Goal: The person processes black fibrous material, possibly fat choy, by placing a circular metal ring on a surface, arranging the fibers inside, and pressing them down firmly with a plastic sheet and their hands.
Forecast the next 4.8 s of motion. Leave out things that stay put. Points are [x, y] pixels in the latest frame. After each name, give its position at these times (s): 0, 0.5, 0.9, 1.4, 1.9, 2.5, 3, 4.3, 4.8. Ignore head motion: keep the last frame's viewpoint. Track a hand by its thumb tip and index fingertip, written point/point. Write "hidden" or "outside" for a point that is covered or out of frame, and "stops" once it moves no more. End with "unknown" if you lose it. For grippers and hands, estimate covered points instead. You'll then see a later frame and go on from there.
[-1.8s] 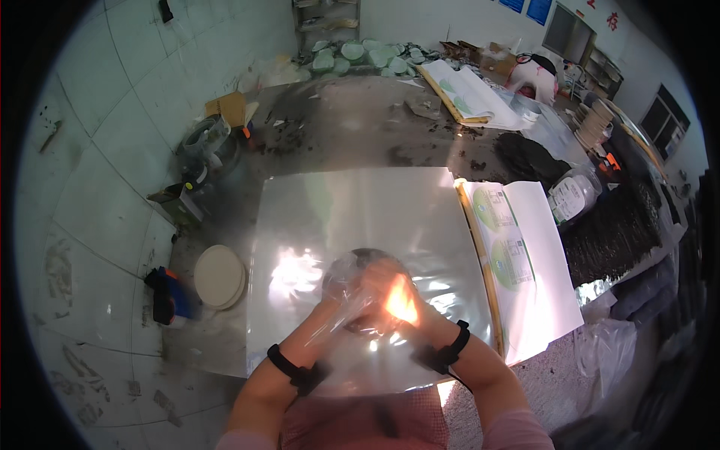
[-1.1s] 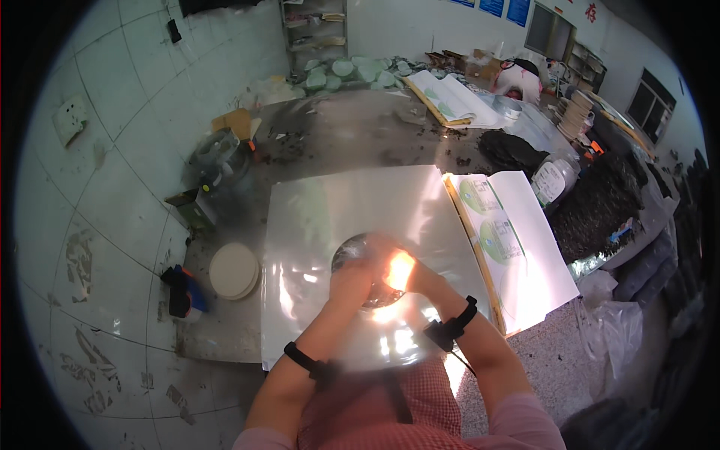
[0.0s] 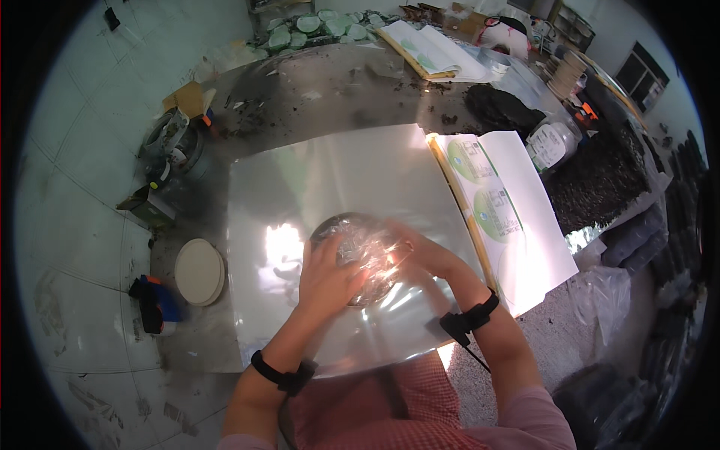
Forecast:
circular metal ring: [353, 261] [353, 261] [353, 261] [353, 261] [353, 261] [353, 261] [359, 259] [337, 254] [337, 254]
plastic-wrapped black fiber cake: [353, 259] [352, 260] [352, 258] [357, 257] [359, 254] [362, 252] [359, 257] [432, 211] outside
round green and white label: [496, 213] [493, 210] [484, 216] [466, 206] [355, 251] [359, 248] [357, 255] [435, 211] outside
left hand: [364, 277]/[360, 266] [358, 283]/[352, 273] [355, 283]/[348, 272] [364, 272]/[358, 261] [376, 278]/[354, 245] [331, 286]/[322, 253] [338, 287]/[317, 251] [305, 323]/[301, 311] [318, 367]/[310, 341]
right hand: [387, 246]/[382, 226] [496, 201]/[494, 201] [506, 203]/[508, 212] [465, 225]/[470, 223] [348, 232]/[367, 212] [346, 253]/[343, 221] [336, 279]/[323, 246] [455, 250]/[469, 224] [334, 124]/[328, 107]

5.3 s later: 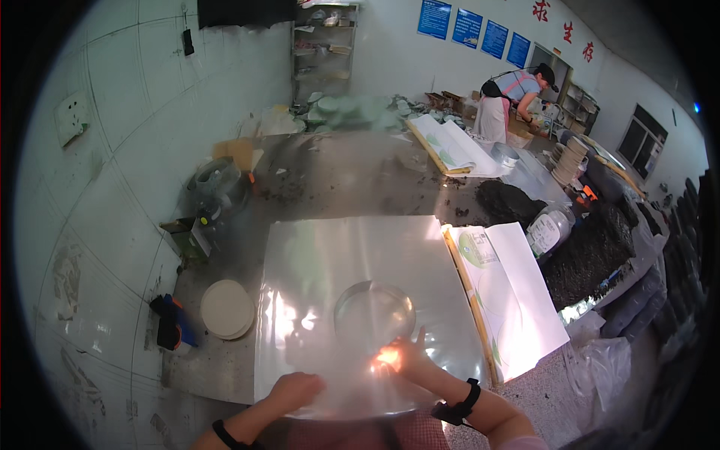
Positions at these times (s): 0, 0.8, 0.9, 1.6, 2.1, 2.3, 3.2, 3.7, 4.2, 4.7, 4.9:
circular metal ring: [375, 317] [454, 342] [454, 343] [444, 368] [358, 385] [373, 320] stops
clear plastic sheet: [366, 315] [356, 307] [355, 307] [358, 304] [375, 296] [367, 313] stops
black fiber disc: hidden hidden hidden hidden hidden hidden [514, 202] [525, 180] [466, 246] [483, 265] [474, 267]
beige cardboard disc: [227, 308] [227, 308] [227, 308] [227, 308] [227, 308] [227, 308] [227, 308] [227, 308] [242, 305] [376, 312] [370, 318]
left hand: [318, 391]/[319, 390] [324, 397]/[320, 391] [325, 395]/[321, 390] [333, 359]/[327, 354] [344, 357]/[348, 343] [330, 386]/[334, 379] [248, 356]/[242, 349] [228, 348]/[219, 331] [255, 308]/[258, 290] [382, 327]/[404, 306] [371, 342]/[391, 318]
right hand: [380, 365]/[383, 355] [479, 378]/[466, 377] [479, 378]/[465, 377] [464, 407]/[446, 416] [382, 420]/[378, 411] [365, 375]/[369, 360] [520, 216]/[528, 200] [535, 198]/[538, 192] [485, 286]/[481, 276] [500, 307]/[498, 294] [493, 309]/[489, 297]

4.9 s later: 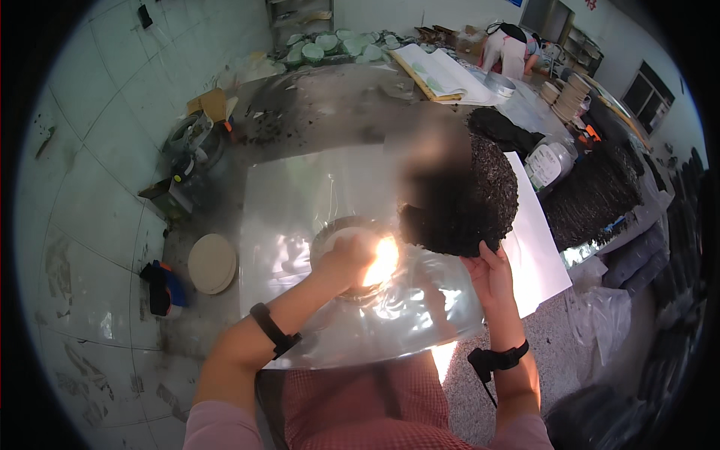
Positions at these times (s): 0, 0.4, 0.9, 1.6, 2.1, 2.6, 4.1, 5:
clear plastic sheet: [353, 258] [353, 258] [353, 258] [353, 258] [353, 258] [353, 258] [357, 243] [354, 268]
black fiber disc: [459, 193] [423, 179] [355, 254] [357, 253] [357, 258] [354, 246] [351, 255] [355, 260]
left hand: [355, 281]/[374, 254] [371, 277]/[374, 252] [342, 268]/[346, 254] [307, 258]/[301, 239] [326, 258]/[322, 248] [205, 275]/[216, 265] [358, 271]/[357, 255] [359, 267]/[353, 251]
right hand: [483, 241]/[479, 227] [447, 235]/[445, 220] [396, 284]/[381, 270] [339, 275]/[340, 246] [338, 289]/[340, 269] [335, 281]/[335, 252] [352, 289]/[350, 266] [353, 257]/[348, 245]

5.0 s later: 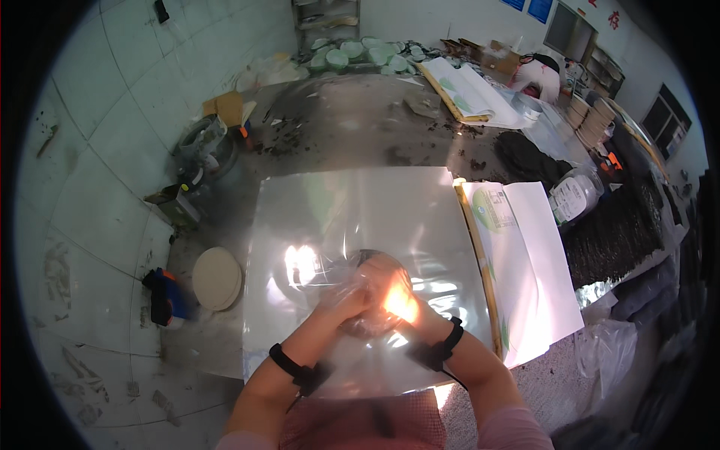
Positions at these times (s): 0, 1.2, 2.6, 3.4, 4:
round green and white label: [492, 207] [492, 207] [462, 228] [367, 281] [362, 273]
left hand: [370, 296]/[366, 279] [368, 297]/[367, 276] [368, 302]/[364, 272] [368, 297]/[368, 263] [327, 296]/[323, 272]
right hand: [366, 289]/[361, 277] [394, 263]/[396, 244] [478, 219]/[480, 218] [367, 265]/[377, 239] [352, 284]/[343, 255]

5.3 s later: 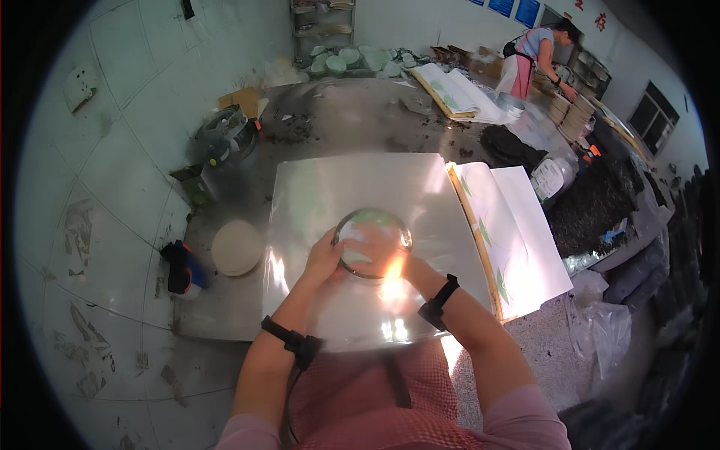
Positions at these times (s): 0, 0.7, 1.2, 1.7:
circular metal ring: [374, 244] [324, 197] [324, 197] [344, 232]
clear plastic sheet: [374, 243] [363, 251] [381, 50] hidden
black fiber disc: [374, 244] [363, 253] [381, 52] hidden
round green and white label: [374, 238] [363, 247] [381, 46] hidden
left hand: [340, 244]/[337, 226] [329, 234]/[329, 234] [312, 336]/[307, 322] [319, 346]/[315, 336]
right hand: [358, 267]/[354, 240] [393, 262]/[401, 241] [401, 113]/[390, 114] [355, 271]/[358, 263]

